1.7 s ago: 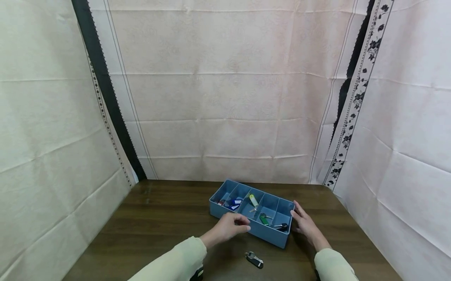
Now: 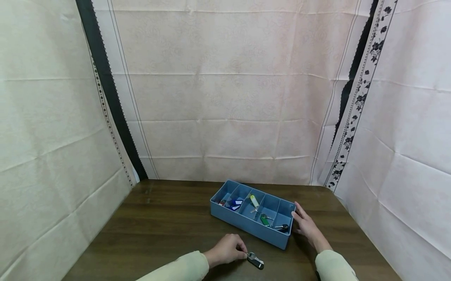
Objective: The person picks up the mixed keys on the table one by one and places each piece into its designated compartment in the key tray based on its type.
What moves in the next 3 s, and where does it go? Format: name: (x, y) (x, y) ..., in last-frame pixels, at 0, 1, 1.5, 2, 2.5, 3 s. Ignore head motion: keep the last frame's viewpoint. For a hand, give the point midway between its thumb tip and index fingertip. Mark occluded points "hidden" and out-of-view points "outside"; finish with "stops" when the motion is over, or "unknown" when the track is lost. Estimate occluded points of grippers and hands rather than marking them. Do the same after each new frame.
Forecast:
key with black tag: (256, 261) (256, 261) (252, 249) (253, 239) (261, 223) (274, 212)
left hand: (244, 257) (249, 251) (252, 240) (254, 230) (263, 215) (276, 203)

